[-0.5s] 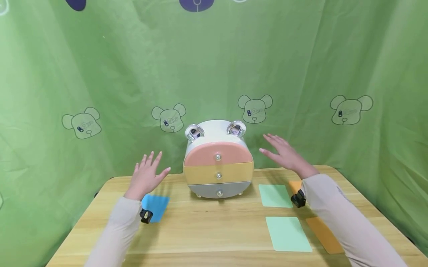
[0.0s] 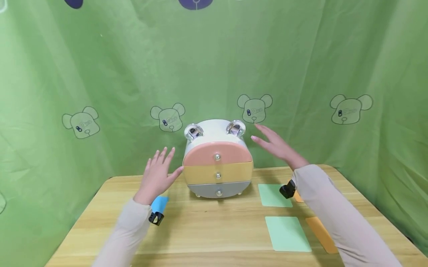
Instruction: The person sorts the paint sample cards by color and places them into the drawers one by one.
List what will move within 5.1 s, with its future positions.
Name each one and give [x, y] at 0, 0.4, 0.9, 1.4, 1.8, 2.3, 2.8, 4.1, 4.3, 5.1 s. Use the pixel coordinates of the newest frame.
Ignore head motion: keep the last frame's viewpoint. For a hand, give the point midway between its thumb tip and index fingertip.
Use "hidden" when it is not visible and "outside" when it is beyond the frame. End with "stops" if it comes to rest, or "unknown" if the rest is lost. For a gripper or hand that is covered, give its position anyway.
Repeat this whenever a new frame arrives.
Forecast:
pink drawer: [217, 154] [217, 154] [217, 154] [217, 154] [218, 153] [218, 155] [218, 159] [220, 168] stops
left hand: [190, 157] [206, 158] [224, 156] [229, 156] [229, 156] [228, 159] [229, 167] [232, 181] [232, 182] [221, 182]
right hand: [263, 129] [255, 124] [249, 122] [249, 123] [249, 125] [249, 126] [250, 126] [253, 129] stops

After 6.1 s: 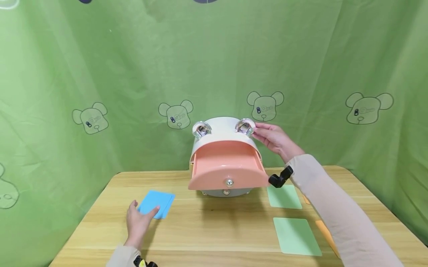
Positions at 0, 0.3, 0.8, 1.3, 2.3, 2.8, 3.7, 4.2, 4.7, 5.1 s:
blue paint sample card: [156, 204] [156, 204] [156, 204] [157, 204] [156, 203] [158, 202] [154, 202] [158, 193] [165, 168] [185, 155]
left hand: [158, 202] [159, 208] [160, 211] [159, 210] [160, 208] [163, 208] [160, 208] [165, 201] [167, 175] [181, 161]

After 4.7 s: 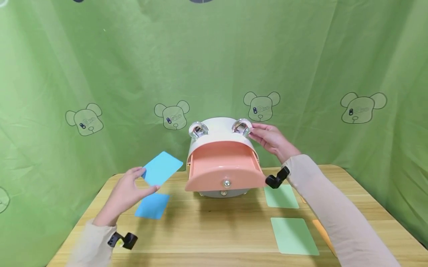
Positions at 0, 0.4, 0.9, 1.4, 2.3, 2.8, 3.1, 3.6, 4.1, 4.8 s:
blue paint sample card: [162, 169] [182, 156] [212, 156] [217, 155] [216, 161] stops
left hand: [163, 176] [178, 162] [208, 160] [214, 160] [174, 177] [155, 208] [156, 212] [160, 213] stops

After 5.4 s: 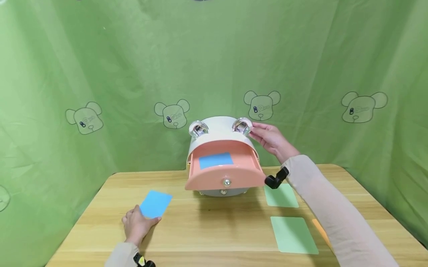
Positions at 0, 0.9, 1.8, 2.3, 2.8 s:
blue paint sample card: [155, 205] [156, 205] [157, 205] [157, 205] [162, 177]
left hand: [159, 211] [159, 213] [159, 209] [154, 202] [157, 173]

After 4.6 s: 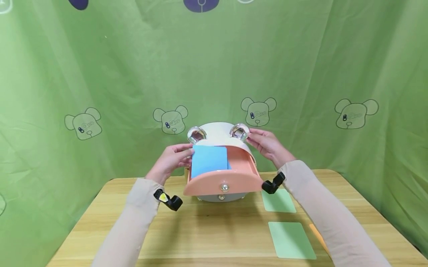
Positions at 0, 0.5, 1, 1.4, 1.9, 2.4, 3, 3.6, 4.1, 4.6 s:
pink drawer: [223, 174] [223, 174] [223, 174] [224, 173] [222, 167] [221, 163] [220, 156] stops
left hand: [205, 148] [202, 153] [229, 184] [237, 188] [236, 176] [233, 167] [232, 160] [227, 161] [211, 153] [195, 138]
right hand: [257, 132] [257, 132] [256, 132] [257, 132] [258, 132] [257, 133] [257, 133] [257, 133] [268, 147] [265, 174]

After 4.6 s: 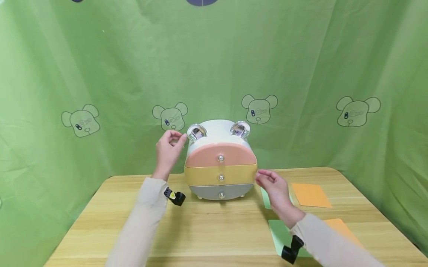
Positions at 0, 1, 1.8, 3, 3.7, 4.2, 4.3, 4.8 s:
yellow drawer: [221, 175] [221, 174] [221, 175] [223, 184] [224, 188] stops
left hand: [195, 135] [201, 127] stops
right hand: [266, 172] [231, 178] [229, 178] [232, 193] [233, 204] [233, 208] stops

